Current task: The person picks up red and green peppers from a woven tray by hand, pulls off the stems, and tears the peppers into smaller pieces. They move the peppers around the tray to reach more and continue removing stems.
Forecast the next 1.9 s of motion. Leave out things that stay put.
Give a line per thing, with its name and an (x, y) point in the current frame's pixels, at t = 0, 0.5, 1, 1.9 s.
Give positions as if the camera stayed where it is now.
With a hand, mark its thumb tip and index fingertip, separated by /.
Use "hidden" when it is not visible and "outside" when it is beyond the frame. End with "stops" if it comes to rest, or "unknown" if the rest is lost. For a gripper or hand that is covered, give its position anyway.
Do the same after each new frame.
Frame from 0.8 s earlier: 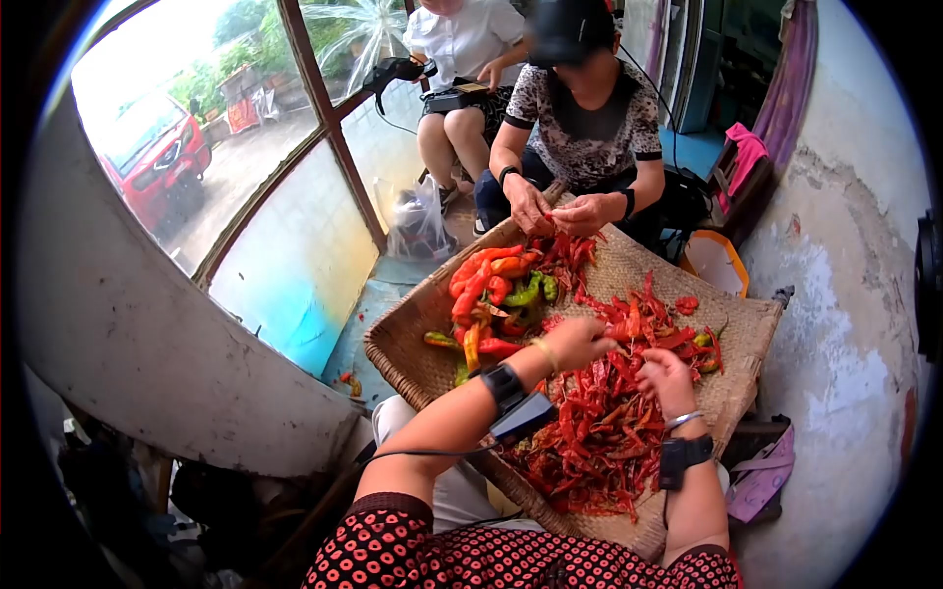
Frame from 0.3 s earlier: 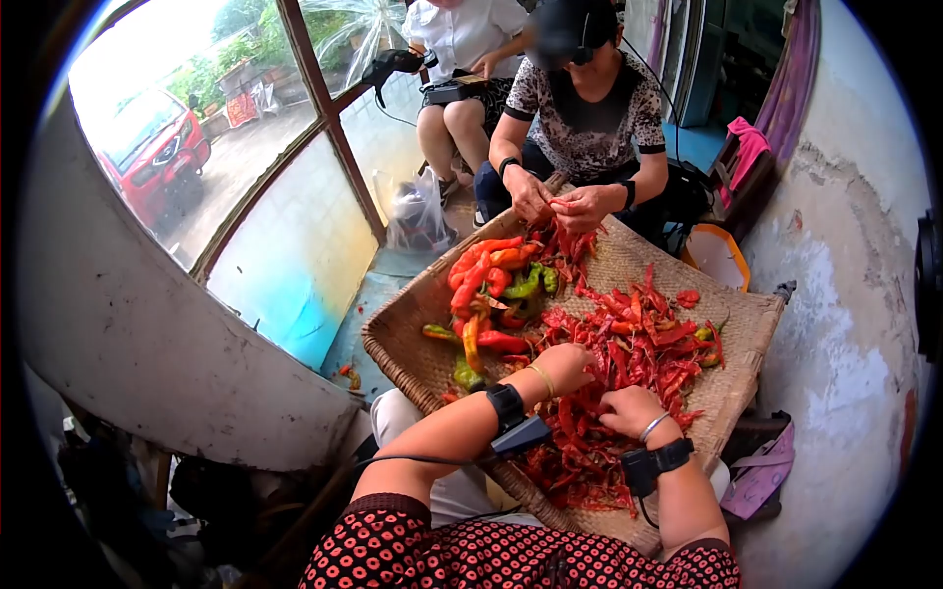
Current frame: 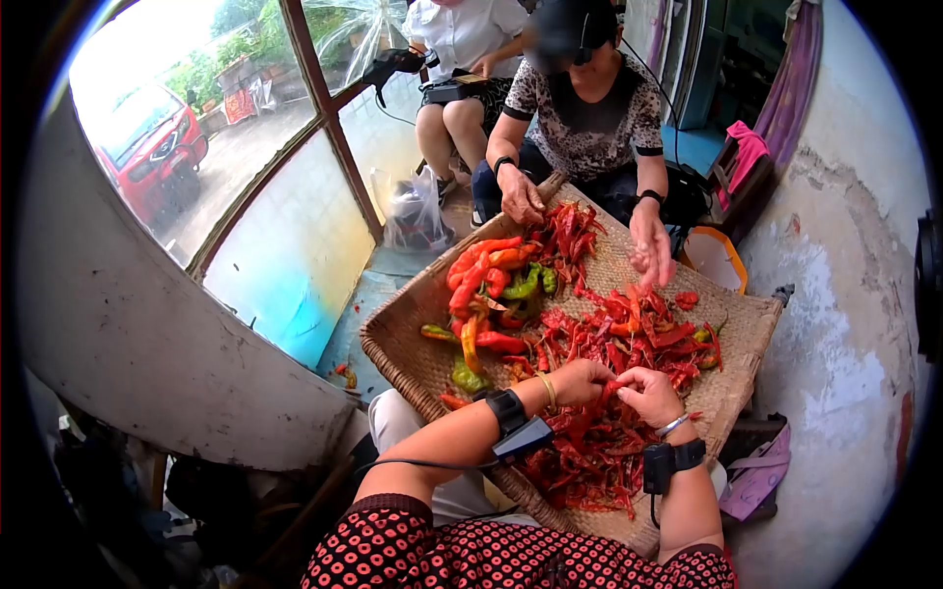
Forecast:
left hand: (602, 385)/(616, 380) (599, 352)/(596, 359) (586, 364)/(586, 343) (480, 120)/(492, 136)
right hand: (619, 388)/(619, 382) (631, 389)/(631, 383) (621, 388)/(627, 372) (607, 409)/(614, 388)

